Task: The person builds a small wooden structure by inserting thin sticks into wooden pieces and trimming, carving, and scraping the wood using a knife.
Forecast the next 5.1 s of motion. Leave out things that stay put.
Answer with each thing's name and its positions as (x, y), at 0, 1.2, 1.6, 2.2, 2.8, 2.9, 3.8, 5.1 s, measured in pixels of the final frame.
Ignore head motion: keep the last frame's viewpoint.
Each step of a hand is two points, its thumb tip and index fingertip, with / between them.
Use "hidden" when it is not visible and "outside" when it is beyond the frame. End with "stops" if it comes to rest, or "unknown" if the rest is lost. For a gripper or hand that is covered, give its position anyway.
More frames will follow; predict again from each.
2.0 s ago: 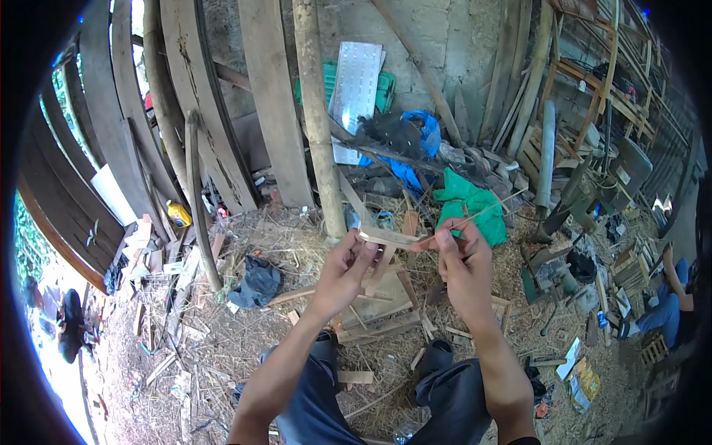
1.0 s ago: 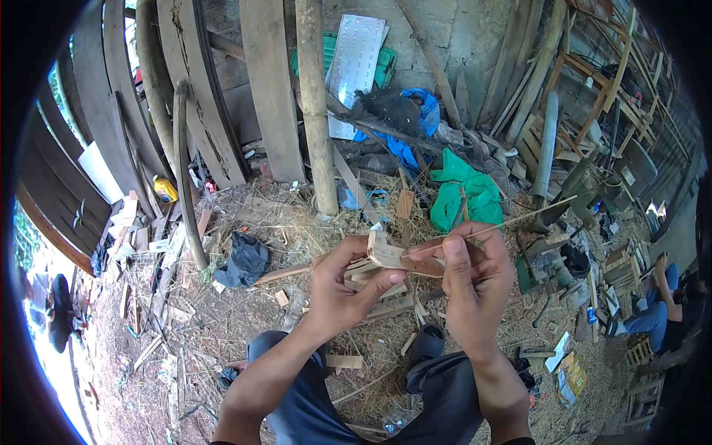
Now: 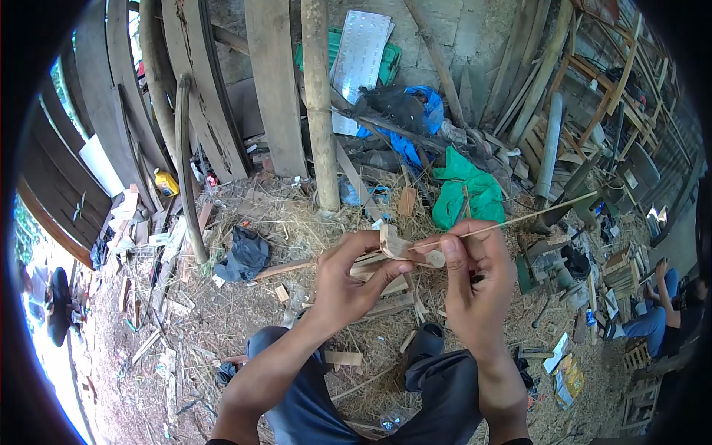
small H-shaped wooden frame: (400, 251) (362, 239) (366, 218) (377, 212) (361, 206) (359, 202) (371, 209) (372, 199)
long thin stick: (514, 220) (324, 176) (301, 153) (315, 159) (317, 176) (308, 162) (311, 170) (316, 171)
knife with a dark handle: hidden (417, 283) (421, 306) (419, 301) (403, 314) (403, 313) (412, 309) (413, 307)
left hand: (406, 270)/(392, 244) (337, 208)/(346, 208) (328, 207)/(335, 206) (368, 239)/(368, 236) (354, 226)/(359, 223) (351, 225)/(356, 221) (360, 229)/(359, 221) (379, 249)/(377, 241)
right hand: (449, 238)/(453, 233) (383, 292)/(397, 255) (395, 259)/(404, 239) (412, 253)/(430, 241) (396, 253)/(406, 225) (395, 252)/(409, 225) (407, 250)/(425, 214) (409, 255)/(432, 215)

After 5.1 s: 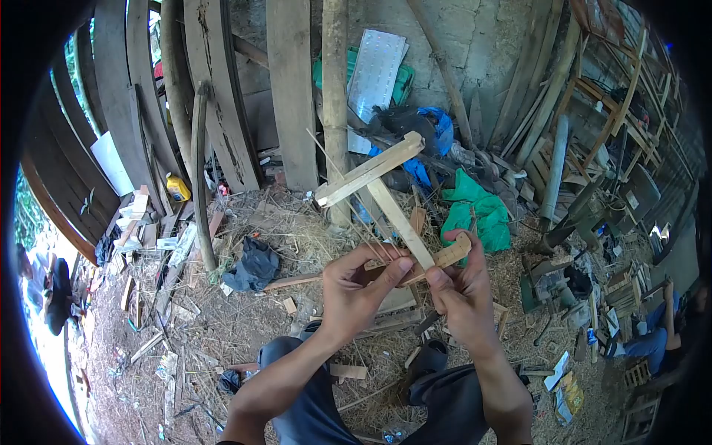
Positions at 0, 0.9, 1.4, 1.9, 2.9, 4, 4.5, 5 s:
small H-shaped wooden frame: (399, 220) (398, 226) (393, 220) (385, 213) (388, 212) (380, 213) (370, 210) (379, 213)
long thin stick: (349, 191) (348, 204) (365, 215) (359, 216) (358, 209) (355, 217) hidden hidden
knife with a dark handle: (432, 318) (431, 320) (436, 318) (453, 300) (432, 315) (429, 311) hidden hidden
left hand: (404, 265)/(402, 258) (407, 272)/(406, 261) (399, 252)/(401, 251) (399, 254)/(399, 252) (394, 252)/(399, 239) (389, 248)/(385, 228) unknown
right hand: (430, 271)/(450, 236) (432, 272)/(451, 236) (427, 264)/(441, 237) (423, 268)/(429, 246) (416, 280)/(420, 281) (413, 268)/(413, 265) stops

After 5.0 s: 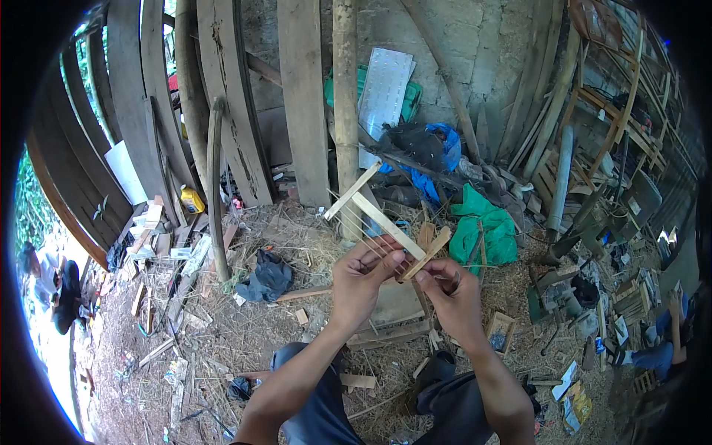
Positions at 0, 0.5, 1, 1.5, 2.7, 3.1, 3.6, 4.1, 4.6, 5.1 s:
small H-shaped wooden frame: (388, 226) (414, 270) (410, 285) (410, 283) (398, 279) (386, 264) (374, 281) (378, 261) (367, 257) (378, 261)
knife with a dark handle: hidden hidden hidden hidden (474, 268) (454, 287) (445, 283) (449, 235) (411, 267) (407, 261)
left hand: (397, 255)/(395, 239) (427, 298)/(424, 296) (428, 290)/(427, 287) (424, 289)/(430, 280) (415, 285)/(409, 277) (402, 264)/(403, 259) (381, 247)/(388, 245) (394, 253)/(399, 252) (382, 257)/(381, 251) (391, 268)/(389, 259)
right hand: (422, 274)/(422, 271) (445, 262)/(447, 262) (443, 262)/(443, 254) (439, 277)/(446, 246) (437, 273)/(435, 265) (457, 264)/(449, 257) (445, 273)/(434, 266) (447, 268)/(451, 243) (433, 301)/(434, 289) (431, 295)/(433, 287)

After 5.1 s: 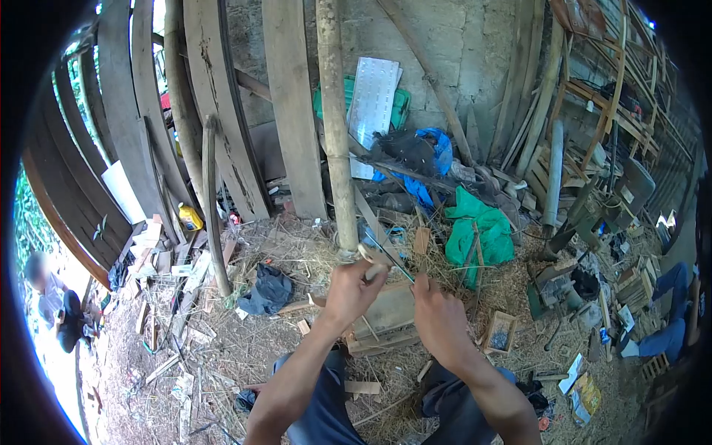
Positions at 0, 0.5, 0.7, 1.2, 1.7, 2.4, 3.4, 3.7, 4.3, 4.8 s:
small H-shaped wooden frame: (370, 268) (373, 264) (378, 270) (364, 262) (384, 268) (381, 267) (374, 264) (377, 264) (390, 266) (395, 266)
knife with a dark handle: (398, 267) (400, 263) (398, 263) (396, 265) (404, 263) (411, 271) (408, 266) (411, 268) (417, 264) (417, 260)
left hand: (384, 275)/(381, 266) (384, 269)/(383, 262) (389, 274)/(389, 266) (379, 266)/(379, 262) (392, 270)/(386, 265) (395, 267)/(391, 258) (390, 266)/(390, 259) (396, 269)/(395, 260) (402, 273)/(396, 266) (404, 277)/(396, 274)
right hand: (423, 299)/(425, 290) (424, 294)/(424, 284) (422, 294)/(422, 283) (422, 297)/(421, 284) (419, 301)/(423, 291) (424, 304)/(428, 295) (421, 277)/(413, 298) (423, 279)/(415, 301) (426, 278)/(413, 302) (424, 280)/(418, 298)

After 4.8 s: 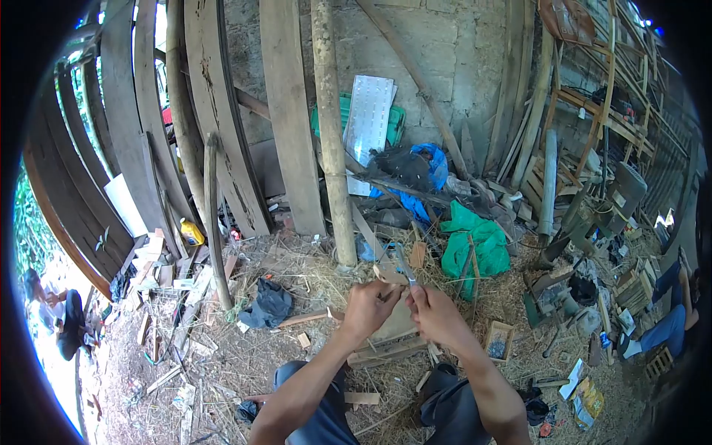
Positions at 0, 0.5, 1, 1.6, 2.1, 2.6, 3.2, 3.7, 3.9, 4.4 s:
small H-shaped wooden frame: (387, 278) (371, 283) (377, 286) (366, 281) (384, 294) (378, 291) (389, 288) (384, 291) (385, 285) (370, 280)
knife with a dark handle: (408, 273) (402, 279) (398, 280) (434, 249) (427, 261) (436, 256) (460, 258) (432, 262) (416, 274) (421, 290)
left hand: (396, 289)/(389, 286) (382, 281)/(388, 279) (390, 287)/(396, 283) (379, 280)/(383, 272) (391, 301)/(389, 292) (388, 292)/(391, 285) (402, 295)/(404, 286) (396, 295)/(390, 293) (397, 292)/(387, 294) (382, 287)/(381, 277)
right hand: (415, 291)/(409, 308) (423, 287)/(424, 289) (417, 287)/(422, 285) (444, 268)/(446, 278) (415, 282)/(418, 293) (417, 280)/(415, 276) (424, 274)/(419, 276) (418, 279)/(425, 284) (412, 283)/(419, 285) (416, 292)/(426, 296)

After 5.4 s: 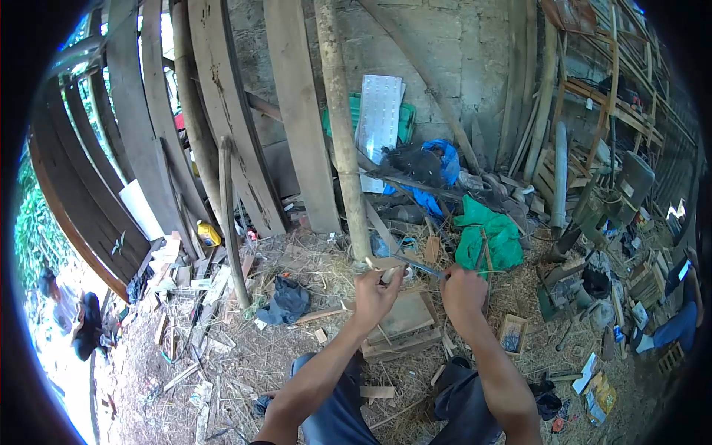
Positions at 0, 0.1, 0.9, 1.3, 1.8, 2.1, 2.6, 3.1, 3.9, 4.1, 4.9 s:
small H-shaped wooden frame: (385, 270) (393, 275) (384, 271) (384, 272) (378, 274) (370, 274) (372, 268) (414, 307) (409, 301) (403, 299) (399, 294)
knife with a dark handle: (428, 269) (429, 272) (435, 254) (414, 260) (424, 257) (422, 256) (415, 259) (426, 277) (443, 251) (435, 256) (431, 260)
left hand: (400, 270)/(398, 267) (407, 280)/(404, 275) (397, 273)/(396, 267) (397, 272)/(396, 265) (385, 256)/(392, 252) (366, 249)/(374, 245) (355, 246)/(370, 243) (411, 285)/(403, 273) (411, 285)/(413, 283) (409, 283)/(411, 279) (411, 288)/(405, 279)
right hand: (449, 278)/(448, 274) (444, 279)/(445, 279) (433, 276)/(433, 260) (437, 280)/(433, 261) (427, 276)/(428, 271) (418, 278)/(416, 278) (408, 287)/(408, 280) (431, 296)/(434, 290) (431, 281)/(433, 271) (424, 283)/(428, 270) (419, 281)/(424, 266)

